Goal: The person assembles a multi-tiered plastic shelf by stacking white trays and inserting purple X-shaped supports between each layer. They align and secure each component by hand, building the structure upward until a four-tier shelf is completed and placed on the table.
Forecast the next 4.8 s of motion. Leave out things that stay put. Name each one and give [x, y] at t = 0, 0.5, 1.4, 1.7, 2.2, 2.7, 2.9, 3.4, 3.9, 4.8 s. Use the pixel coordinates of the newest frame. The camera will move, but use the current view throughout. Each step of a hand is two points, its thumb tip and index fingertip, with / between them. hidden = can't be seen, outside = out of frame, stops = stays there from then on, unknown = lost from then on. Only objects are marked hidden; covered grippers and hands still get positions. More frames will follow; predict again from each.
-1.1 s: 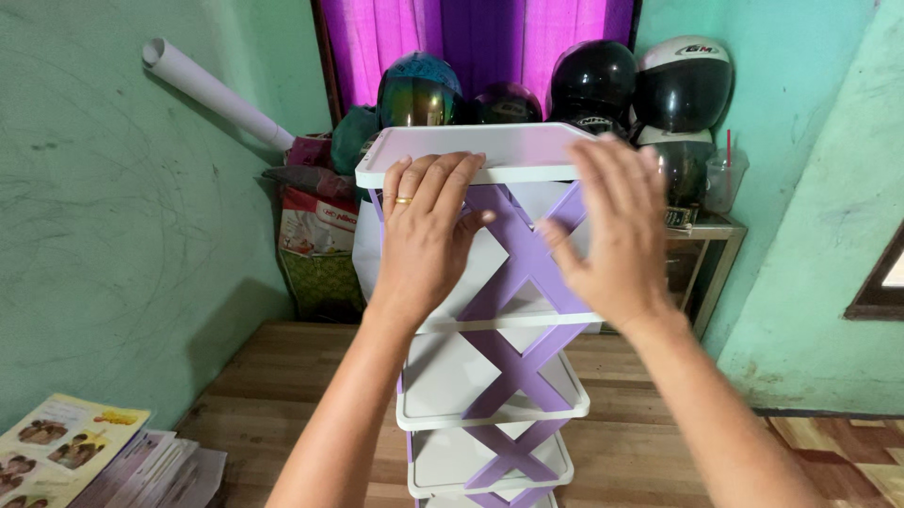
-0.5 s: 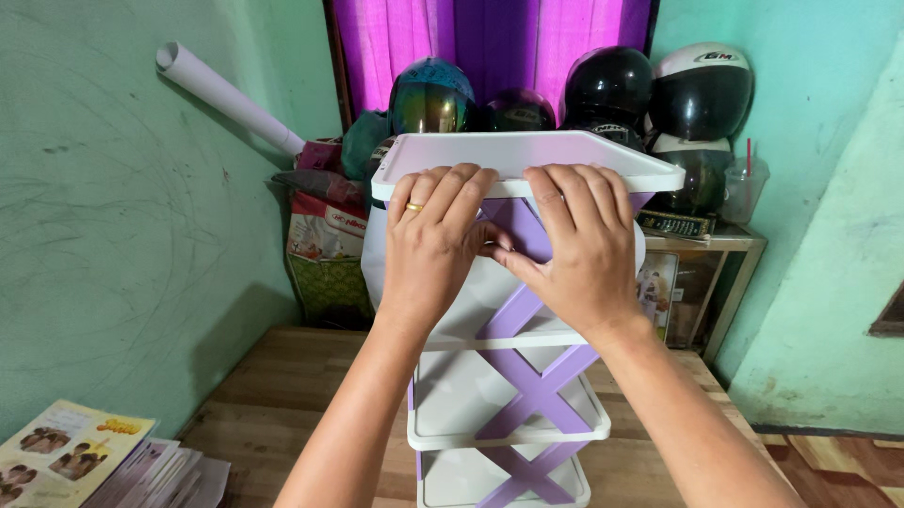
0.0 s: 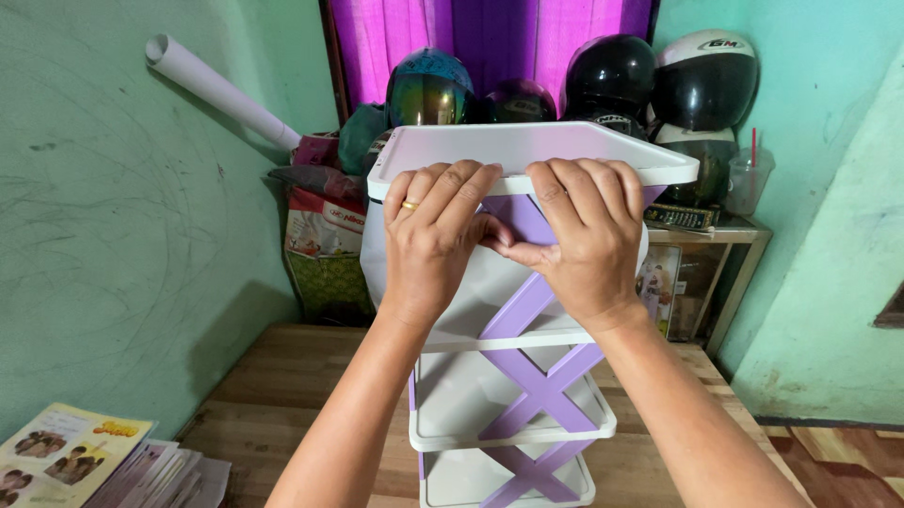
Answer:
white and purple plastic tiered shelf: [516, 339] [511, 347] [521, 342] [514, 340] [516, 359] [505, 340] [510, 342] [533, 302] [533, 302] [544, 344]
left hand: [495, 218]/[488, 169] [537, 237]/[484, 156] [607, 238]/[584, 161] [581, 237]/[560, 163] [505, 227]/[490, 154] [526, 431]/[466, 407] [517, 431]/[466, 398] [463, 343]/[451, 310] [462, 333]/[452, 306] [515, 444]/[502, 407]
right hand: [497, 233]/[535, 170] [581, 234]/[637, 115] [611, 215]/[636, 164] [594, 219]/[617, 168] [640, 239]/[688, 194] [591, 344]/[595, 332] [596, 351]/[597, 338] [593, 350]/[608, 346] [587, 347]/[605, 344] [641, 469]/[641, 448]

